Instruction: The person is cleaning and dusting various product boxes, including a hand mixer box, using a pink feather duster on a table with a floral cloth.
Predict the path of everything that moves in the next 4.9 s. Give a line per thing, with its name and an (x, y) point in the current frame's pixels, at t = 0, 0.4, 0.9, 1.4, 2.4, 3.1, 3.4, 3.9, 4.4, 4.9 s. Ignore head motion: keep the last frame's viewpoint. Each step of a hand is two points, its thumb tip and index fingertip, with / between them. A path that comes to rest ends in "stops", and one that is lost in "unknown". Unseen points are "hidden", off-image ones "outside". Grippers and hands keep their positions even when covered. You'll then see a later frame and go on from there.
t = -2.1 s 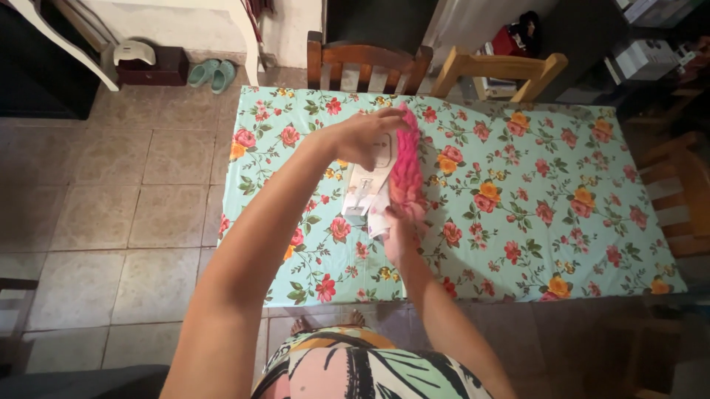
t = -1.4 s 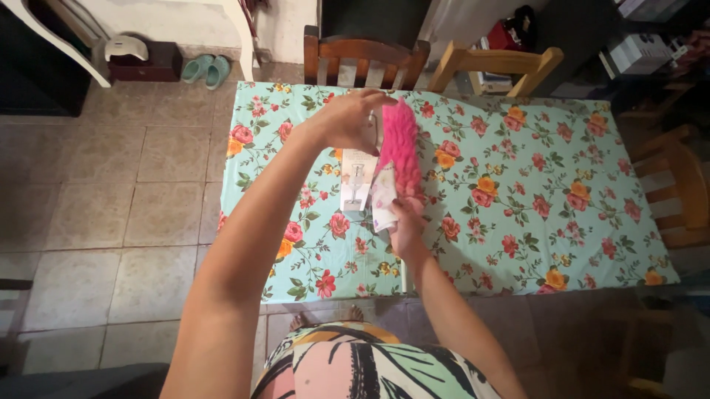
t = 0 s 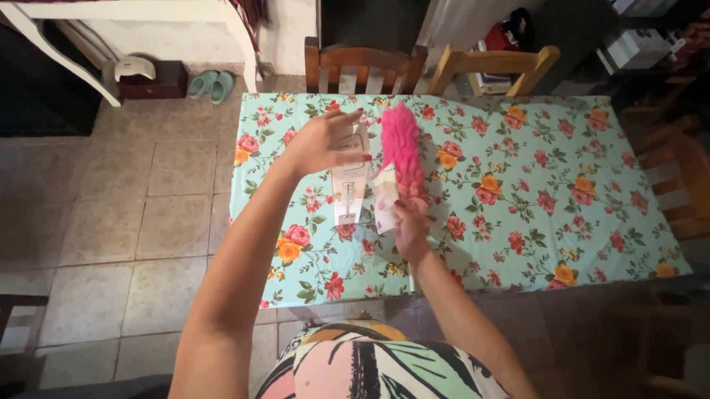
white hand mixer box: (351, 175) (351, 175) (351, 175) (351, 175) (351, 175) (351, 175) (351, 175) (351, 175) (345, 189) (342, 197)
white patterned cloth: (385, 199) (385, 201) (391, 202) (390, 230) (347, 262) (358, 239) (371, 246) (433, 129) (339, 144) (330, 142)
left hand: (368, 161)/(365, 114) (351, 129)/(347, 108) (281, 150)/(293, 165) (376, 227)/(373, 226) (310, 232)/(316, 217) (375, 257)/(361, 223) (360, 236)/(363, 213) (351, 188)/(300, 125) (367, 183)/(349, 135) (362, 175)/(345, 131)
right hand: (395, 195)/(413, 191) (390, 210)/(411, 200) (406, 212)/(410, 197) (406, 240)/(411, 218) (397, 251)/(392, 244) (379, 244)/(369, 224) (379, 239)/(384, 221) (411, 141)/(419, 138) (348, 163)/(324, 135) (322, 159)/(311, 137)

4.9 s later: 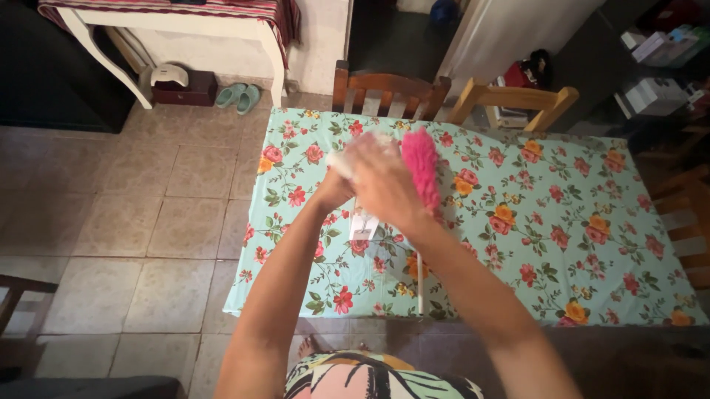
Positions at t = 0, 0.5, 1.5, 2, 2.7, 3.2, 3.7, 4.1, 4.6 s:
white hand mixer box: (363, 211) (366, 191) (320, 207) (338, 209) (309, 215) (318, 219) (318, 229) (335, 222) (322, 224)
white patterned cloth: (358, 157) (384, 170) (373, 221) (319, 202) (362, 217) (373, 235) (378, 239) (312, 207) (366, 226)
left hand: (384, 191)/(372, 148) (379, 194)/(367, 149) (313, 230)/(291, 185) (324, 227)/(305, 183) (308, 234)/(287, 193) (333, 221)/(298, 195) (310, 215)/(256, 207) (286, 215)/(260, 230) (297, 224)/(270, 236)
right hand: (349, 173)/(341, 151) (384, 174)/(379, 150) (372, 215)/(368, 220) (304, 219)/(306, 186) (347, 239)/(360, 207) (358, 245)/(368, 226) (371, 225)/(374, 224) (299, 222)/(305, 196) (352, 240)/(352, 214)

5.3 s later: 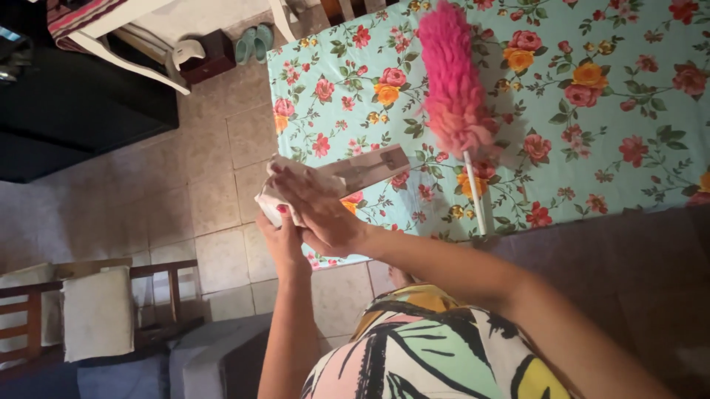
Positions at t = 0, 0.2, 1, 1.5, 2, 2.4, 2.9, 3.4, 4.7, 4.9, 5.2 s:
white hand mixer box: (338, 178) (339, 179) (321, 196) (329, 196) (336, 186) (321, 197) (320, 198) (320, 197) (321, 199) (324, 195) (317, 202)
white patterned cloth: (297, 181) (317, 181) (362, 156) (404, 160) (295, 198) (355, 168) (323, 176) (328, 172) (341, 166) (273, 210) (323, 177)
left hand: (276, 202)/(267, 204) (281, 202)/(267, 208) (315, 234)/(260, 196) (305, 211)/(276, 217) (279, 204)/(275, 217) (271, 210)/(272, 224) (278, 211)/(276, 223) (282, 204)/(278, 221) (277, 216)/(271, 234) (277, 204)/(277, 224) (278, 219)/(277, 236)
right hand: (292, 222)/(272, 181) (303, 229)/(292, 180) (379, 186)/(365, 153) (397, 173)/(403, 166) (306, 217)/(296, 181) (347, 208)/(330, 162) (327, 190)/(309, 183) (326, 208)/(312, 162) (342, 192)/(335, 175) (280, 274)/(270, 213) (328, 219)/(315, 173)

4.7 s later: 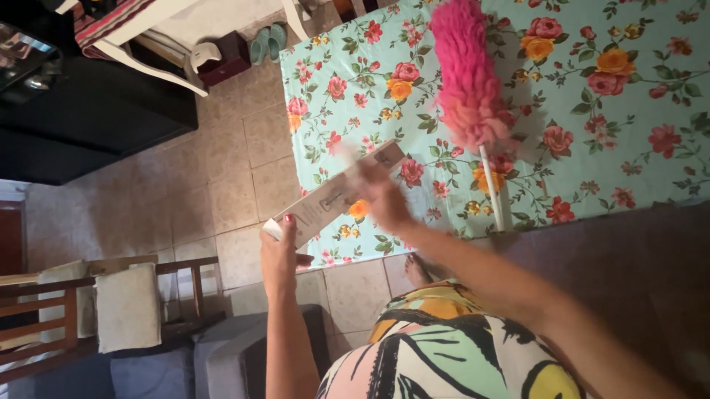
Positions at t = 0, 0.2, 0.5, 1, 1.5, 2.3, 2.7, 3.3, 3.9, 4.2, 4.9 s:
white hand mixer box: (333, 196) (335, 192) (329, 199) (332, 196) (330, 201) (337, 208) (338, 201) (353, 194) (348, 187) (345, 191) (362, 170)
white patterned cloth: (353, 163) (285, 208) (335, 174) (320, 183) (345, 173) (402, 144) (416, 166) (427, 174) (324, 183) (406, 172) (368, 103)
left hand: (289, 214)/(284, 232) (289, 201)/(290, 221) (291, 217)/(291, 233) (291, 220)/(291, 233) (291, 233)/(289, 243) (278, 245)/(289, 251) (325, 246)/(271, 209) (343, 232)/(292, 199) (343, 210)/(300, 175) (345, 213)/(300, 177) (375, 175)/(315, 130)
right hand: (354, 189)/(347, 172) (293, 271)/(282, 211) (341, 216)/(327, 170) (330, 200)/(317, 196) (350, 203)/(323, 168) (385, 141)/(401, 140) (404, 146)/(417, 146) (416, 164)/(428, 173) (333, 214)/(314, 162) (387, 193)/(405, 163) (383, 136)/(371, 110)

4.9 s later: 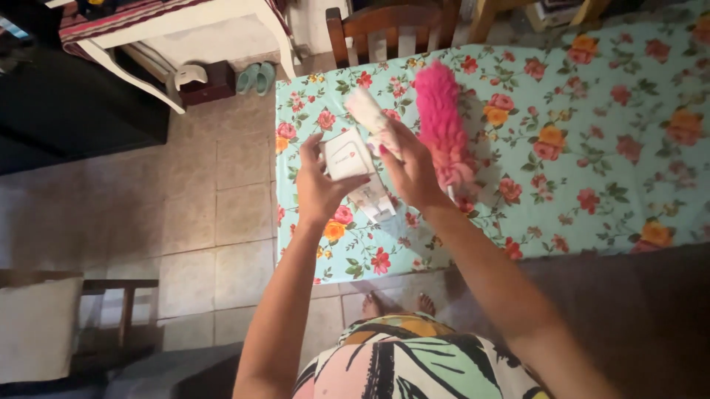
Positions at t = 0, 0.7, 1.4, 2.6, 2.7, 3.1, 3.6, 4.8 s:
white hand mixer box: (357, 174) (365, 174) (358, 168) (365, 155) (366, 155) (368, 143) stops
white patterned cloth: (371, 117) (346, 122) (351, 122) (369, 126) (372, 114) (374, 175) (372, 213) (374, 211)
left hand: (369, 179)/(319, 134) (377, 170)/(349, 118) (347, 88)/(354, 90) (376, 79)/(377, 70) (374, 79)/(377, 72) (375, 79)/(377, 70) (374, 78)/(375, 70) (370, 76)/(369, 68)
right hand: (379, 147)/(372, 124) (363, 146)/(348, 123) (359, 148)/(343, 123) (384, 137)/(368, 129) (382, 133)/(364, 109) (388, 190)/(375, 184) (379, 216)/(363, 224) (394, 224)/(368, 213)

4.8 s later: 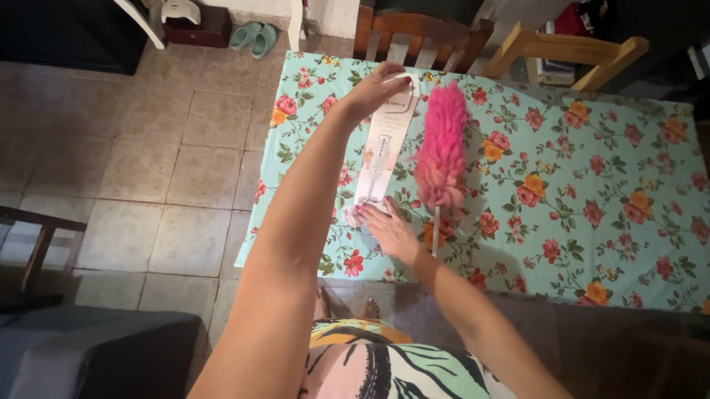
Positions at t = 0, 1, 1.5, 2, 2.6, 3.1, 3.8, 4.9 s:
white hand mixer box: (385, 144) (378, 154) (383, 146) (385, 145) (385, 150) (381, 155) (375, 172) (368, 177)
white patterned cloth: (365, 213) (387, 110) (368, 152) (358, 207) (369, 225) (407, 219) (404, 233) (404, 233)
left hand: (411, 80)/(406, 71) (393, 82)/(400, 75) (397, 84)/(401, 76) (398, 80)/(403, 72) (398, 81)/(403, 75) (396, 91)/(401, 83) (385, 130)/(387, 100) (375, 175)/(373, 133)
right hand: (379, 230)/(356, 213) (408, 129)/(394, 111) (365, 180)/(364, 157) (371, 228)/(355, 208) (384, 241)/(370, 230) (411, 234)/(406, 228) (381, 176)/(407, 118) (373, 183)/(393, 128)

